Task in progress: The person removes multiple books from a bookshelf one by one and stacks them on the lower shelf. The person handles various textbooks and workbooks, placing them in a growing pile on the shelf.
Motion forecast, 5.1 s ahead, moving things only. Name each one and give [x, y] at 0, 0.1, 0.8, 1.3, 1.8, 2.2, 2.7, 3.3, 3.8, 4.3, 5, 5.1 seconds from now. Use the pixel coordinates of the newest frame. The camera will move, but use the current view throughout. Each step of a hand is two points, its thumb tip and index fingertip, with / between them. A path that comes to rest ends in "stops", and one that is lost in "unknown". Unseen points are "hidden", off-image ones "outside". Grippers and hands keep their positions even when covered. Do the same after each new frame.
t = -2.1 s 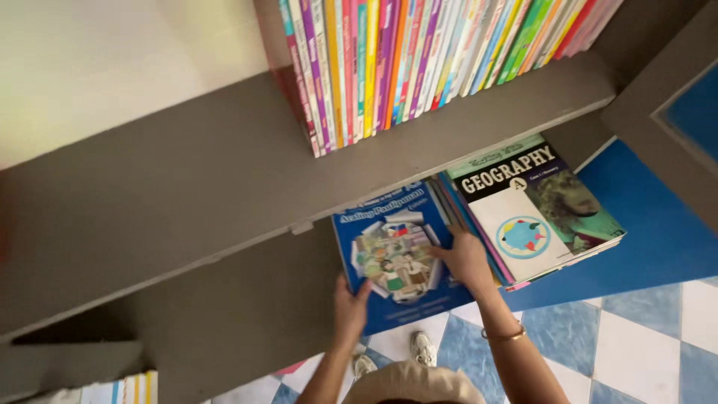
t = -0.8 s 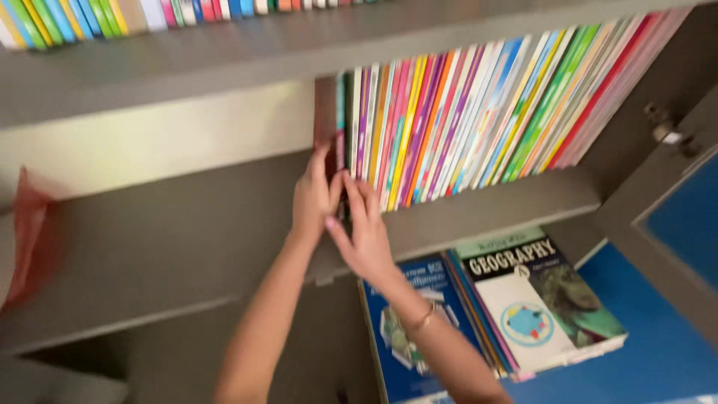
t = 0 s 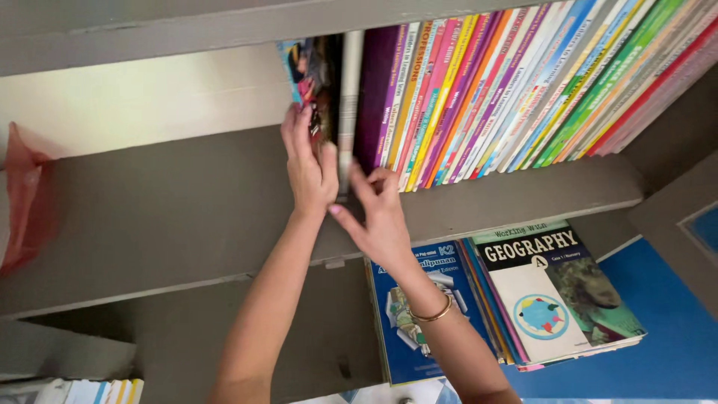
bunch of books with green Language cover: [328, 101] [316, 99] [242, 305] [280, 379] [312, 337] [416, 305] [429, 299] [425, 310] stops
bunch of books with gray Values Education cover: [393, 99] [393, 99] [393, 99] [393, 99] [393, 99] [393, 99] [393, 99] [379, 95] [326, 95] [338, 91] [220, 265] [197, 326]
left hand: [331, 139]/[300, 105] [350, 140]/[277, 101] unknown
right hand: [333, 209]/[352, 170] [329, 213]/[338, 184] [356, 286]/[376, 220] [332, 353]/[332, 334] [358, 333]/[367, 321] [453, 306]/[465, 281] [413, 336]/[421, 321] [357, 192]/[372, 148] [346, 191]/[388, 140] [355, 195]/[364, 165] [338, 270]/[356, 207] [320, 328]/[332, 265]

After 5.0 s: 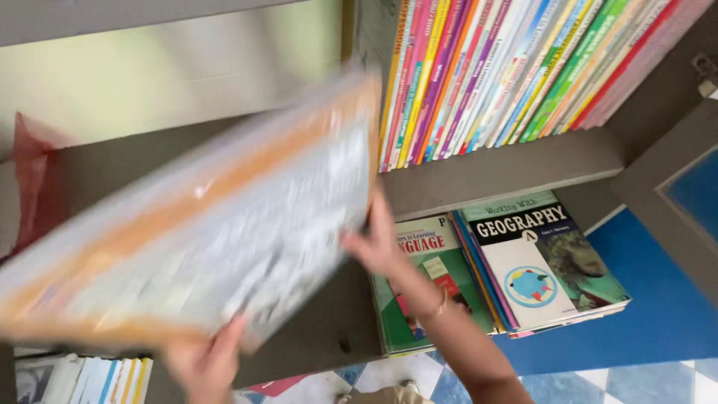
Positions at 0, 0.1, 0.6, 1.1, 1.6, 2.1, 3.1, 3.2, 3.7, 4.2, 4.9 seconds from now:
bunch of books with gray Values Education cover: [230, 236] [210, 297] [318, 328] [426, 281] [435, 273] [430, 278] stops
bunch of books with white Creative Arts cover: [387, 79] [387, 79] [387, 79] [387, 79] [387, 79] [401, 42] [386, 56] [384, 49] [330, 99] [278, 364] [302, 332]
left hand: [240, 316]/[218, 310] [210, 362]/[200, 345] [291, 361]/[277, 342] [392, 293]/[368, 270] [418, 298]/[380, 268] [411, 80]/[386, 43] [409, 92]/[388, 53] [404, 79]/[357, 50] [336, 156]/[320, 151] outside/[244, 401] [273, 365]/[271, 364]
right hand: [341, 239]/[357, 180] [326, 294]/[335, 237] [357, 338]/[364, 315] [453, 297]/[469, 270] [422, 348]/[425, 302] [399, 144]/[412, 104] [377, 182]/[388, 129] [376, 186]/[378, 140] [380, 170]/[386, 139] [337, 329]/[336, 310] [331, 326]/[346, 304]

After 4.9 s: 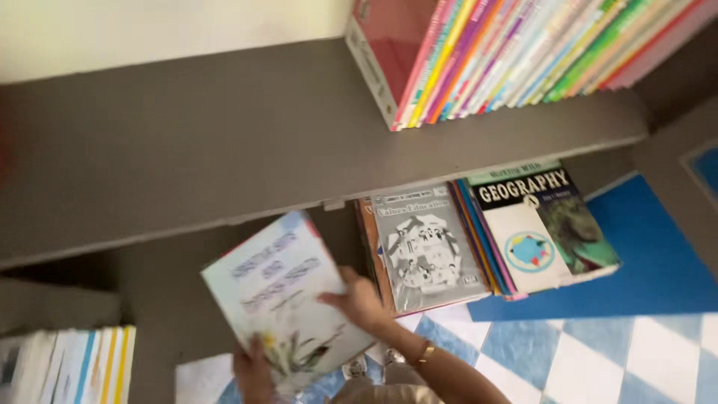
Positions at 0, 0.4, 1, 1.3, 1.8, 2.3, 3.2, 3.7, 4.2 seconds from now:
bunch of books with white Creative Arts cover: [289, 303] [407, 251] [426, 246] [434, 252] stops
bunch of books with pink Writing cover: [398, 58] [398, 58] [398, 58] [398, 58] outside [369, 13] [326, 324] [391, 313] [325, 307]
left hand: [260, 335]/[256, 333] [373, 275]/[350, 251] [400, 270]/[366, 245] [433, 233]/[437, 199] [385, 44]/[388, 9] [406, 66]/[370, 9] [285, 376]/[289, 382] [354, 339]/[336, 324] [374, 357]/[331, 337]
right hand: [321, 299]/[336, 274] [436, 253]/[458, 230] [398, 294]/[404, 265] [430, 196]/[426, 181] [398, 120]/[419, 58] [395, 132]/[398, 102] [409, 283]/[412, 253] [435, 301]/[433, 297] [388, 303]/[383, 292]

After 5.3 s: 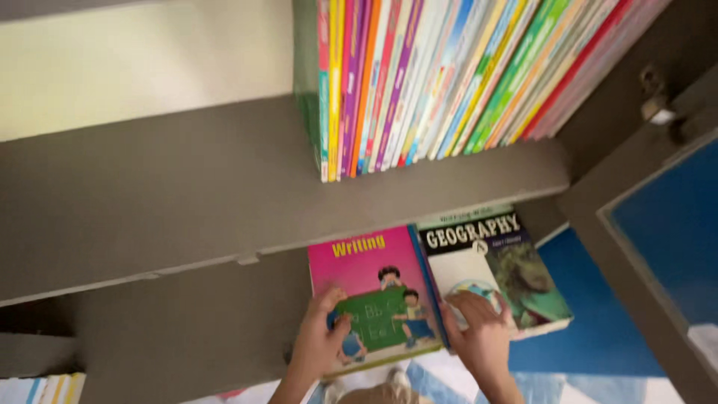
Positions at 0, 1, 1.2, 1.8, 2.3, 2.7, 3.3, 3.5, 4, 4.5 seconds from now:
bunch of books with yellow Mathematics cover: [322, 88] [269, 71] [262, 73] [299, 66] [277, 72] [186, 297] [259, 383] [307, 356] [377, 304] [375, 307]
left hand: [346, 314]/[340, 281] [263, 104]/[238, 69] [271, 111]/[278, 78] [327, 96]/[282, 76] [306, 127]/[291, 118] [214, 369]/[141, 326] outside [272, 379]/[259, 358] [348, 302]/[317, 270] [352, 314]/[352, 284]
right hand: [445, 306]/[444, 301] [310, 158]/[329, 114] [320, 160]/[325, 129] [328, 158]/[331, 137] [322, 160]/[323, 134] [328, 235]/[363, 162] [295, 367]/[298, 345] [343, 333]/[344, 332] [384, 358]/[395, 294] [364, 322]/[352, 293]

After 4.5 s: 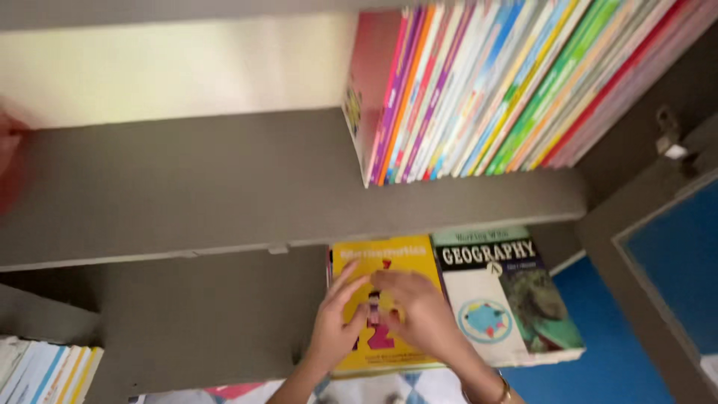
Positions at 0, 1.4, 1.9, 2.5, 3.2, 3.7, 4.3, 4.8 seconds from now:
bunch of books with purple Writing cover: [379, 92] [365, 74] [336, 134] [371, 356] [264, 346] [359, 311] [381, 297] [371, 300]
bunch of books with orange Junior Casa cover: [405, 95] [405, 95] [405, 95] [405, 95] [405, 95] [405, 95] [405, 95] [374, 80]
left hand: [367, 302]/[370, 273] [384, 117]/[356, 88] [332, 206]/[328, 199] [287, 387]/[307, 364] [355, 362]/[349, 343] [315, 323]/[309, 296] [363, 320]/[340, 267] [384, 138]/[370, 99]
right hand: [378, 308]/[370, 281] [352, 196]/[364, 149] [371, 178]/[397, 142] [400, 324]/[400, 318] [328, 343]/[339, 314] [405, 309]/[415, 295] [404, 311]/[413, 297] [350, 200]/[375, 155]

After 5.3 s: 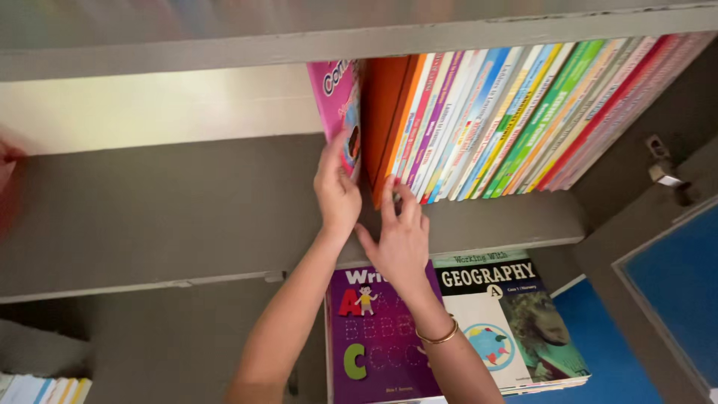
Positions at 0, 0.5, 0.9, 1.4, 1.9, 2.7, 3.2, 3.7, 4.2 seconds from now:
bunch of books with orange Junior Casa cover: [342, 118] [360, 116] [337, 111] [261, 272] [264, 401] [398, 335] [391, 336] [404, 339] [404, 339]
light blue book with white spine: [413, 114] [413, 114] [413, 114] [413, 114] [413, 114] [413, 114] [413, 114] [413, 114] [394, 108]
left hand: [338, 159]/[347, 129] [380, 165]/[356, 128] [352, 163]/[340, 151] [225, 371]/[194, 351] outside [363, 349]/[340, 305] [356, 346]/[334, 310] [386, 282]/[389, 253] [376, 155]/[375, 135]
right hand: [355, 232]/[388, 179] [358, 239]/[363, 201] [360, 234]/[375, 192] [385, 297]/[390, 247] outside/[303, 389] [439, 336]/[457, 303] [407, 355]/[436, 306] [423, 268]/[433, 238] [379, 222]/[402, 173]

